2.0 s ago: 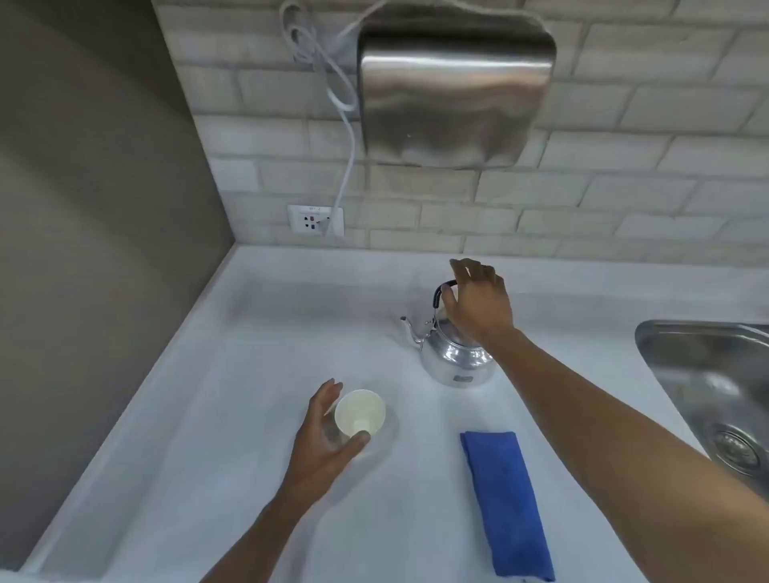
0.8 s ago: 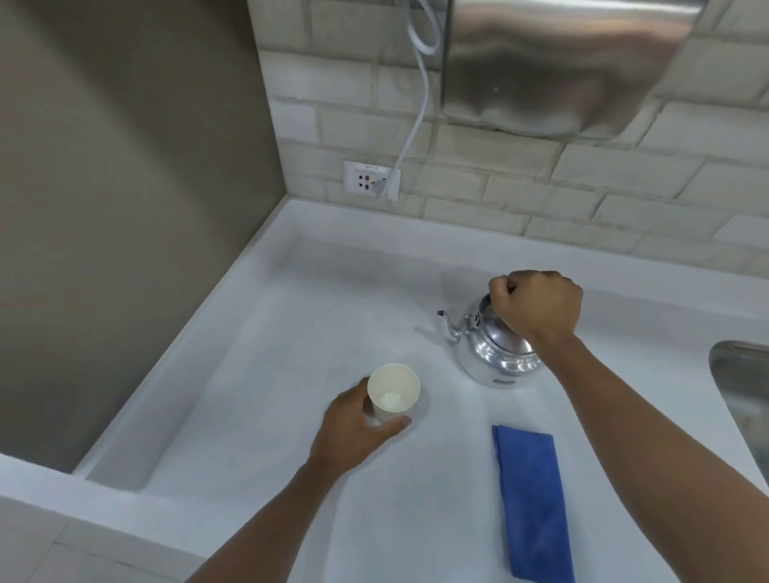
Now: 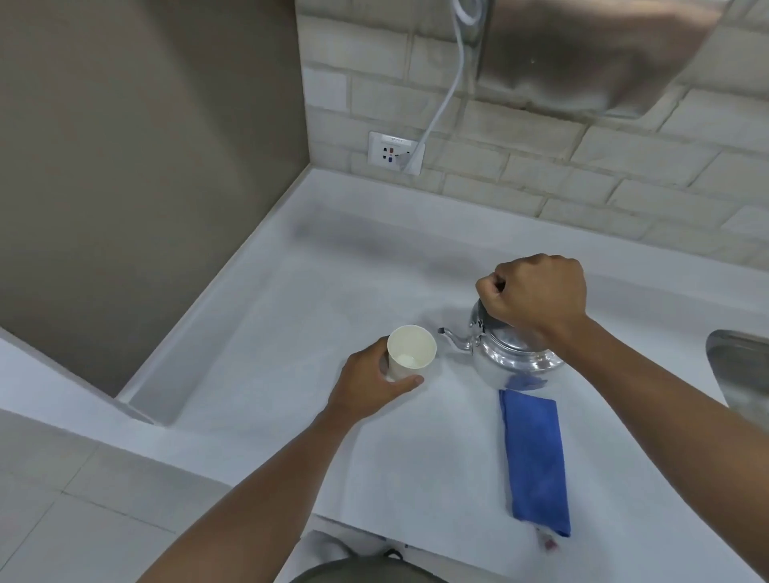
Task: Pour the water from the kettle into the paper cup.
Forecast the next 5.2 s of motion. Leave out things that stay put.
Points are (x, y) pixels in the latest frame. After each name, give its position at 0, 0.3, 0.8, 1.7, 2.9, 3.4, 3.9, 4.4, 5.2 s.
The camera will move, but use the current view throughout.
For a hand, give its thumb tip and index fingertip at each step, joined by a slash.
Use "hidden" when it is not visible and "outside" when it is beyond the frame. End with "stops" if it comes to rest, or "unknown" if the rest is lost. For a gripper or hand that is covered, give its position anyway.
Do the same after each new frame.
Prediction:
silver metal kettle with black handle: (513, 349) (505, 351) (506, 342) (508, 332) (507, 332) (506, 329) stops
right hand: (505, 278)/(527, 295) (489, 282)/(511, 299) (481, 280)/(500, 296) (476, 280)/(492, 295) (472, 283)/(489, 294) (469, 280)/(490, 293) stops

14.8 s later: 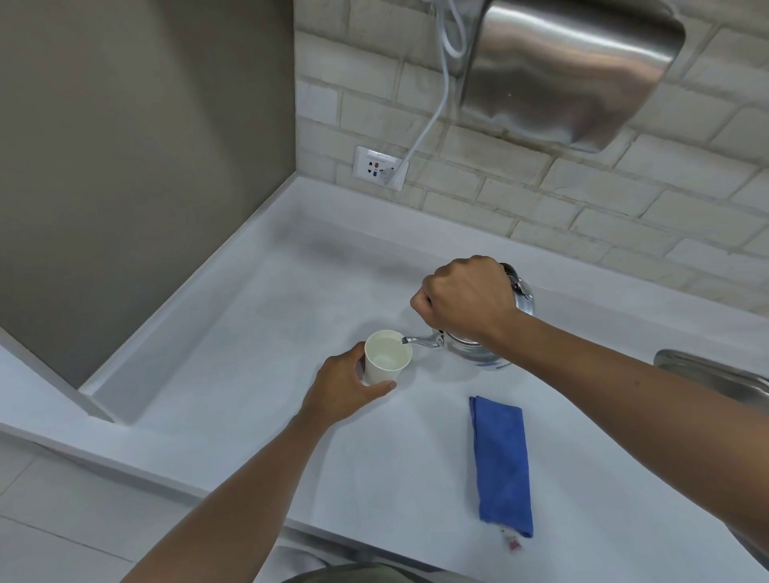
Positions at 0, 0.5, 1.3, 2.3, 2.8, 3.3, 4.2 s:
silver metal kettle with black handle: (483, 327) (480, 324) (479, 325) (475, 349) (473, 327) (488, 328) (499, 332)
right hand: (444, 291)/(457, 301) (440, 289)/(453, 300) (442, 293)/(452, 303) (464, 289)/(482, 303) (490, 265)/(504, 284) (504, 264)/(515, 282) (519, 255)/(522, 283)

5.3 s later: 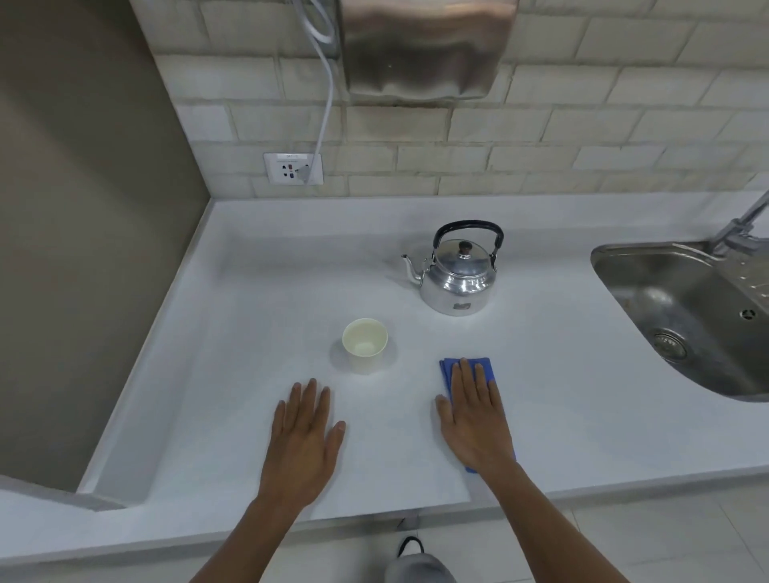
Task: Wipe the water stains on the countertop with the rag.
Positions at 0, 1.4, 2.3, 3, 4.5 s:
folded blue rag: (473, 411) (421, 454) (409, 447) (394, 457) (365, 454)
left hand: (337, 423)/(323, 386) (339, 434)/(326, 397) (326, 443)/(312, 407) (331, 445)/(314, 409) (303, 432)/(293, 398)
right hand: (446, 397)/(464, 364) (391, 454)/(406, 410) (369, 433)/(396, 393) (362, 461)/(375, 414) (325, 458)/(339, 411)

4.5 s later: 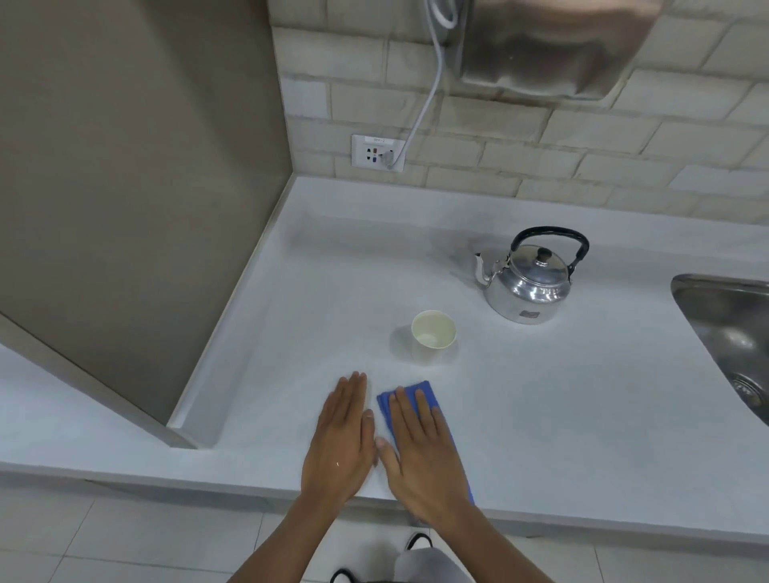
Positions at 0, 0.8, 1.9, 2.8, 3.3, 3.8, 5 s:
folded blue rag: (423, 444) (390, 460) (309, 436) (325, 372) (335, 415) (352, 413) (338, 364)
left hand: (364, 410)/(358, 376) (386, 409)/(372, 373) (330, 413)/(317, 383) (346, 353)/(332, 323) (359, 397)/(353, 365) (373, 398)/(369, 368) (359, 354)/(361, 329)
right hand: (383, 440)/(399, 397) (404, 419)/(401, 382) (410, 420)/(418, 390) (411, 421)/(418, 389) (425, 412)/(431, 387) (457, 386)/(465, 363) (465, 354)/(470, 330)

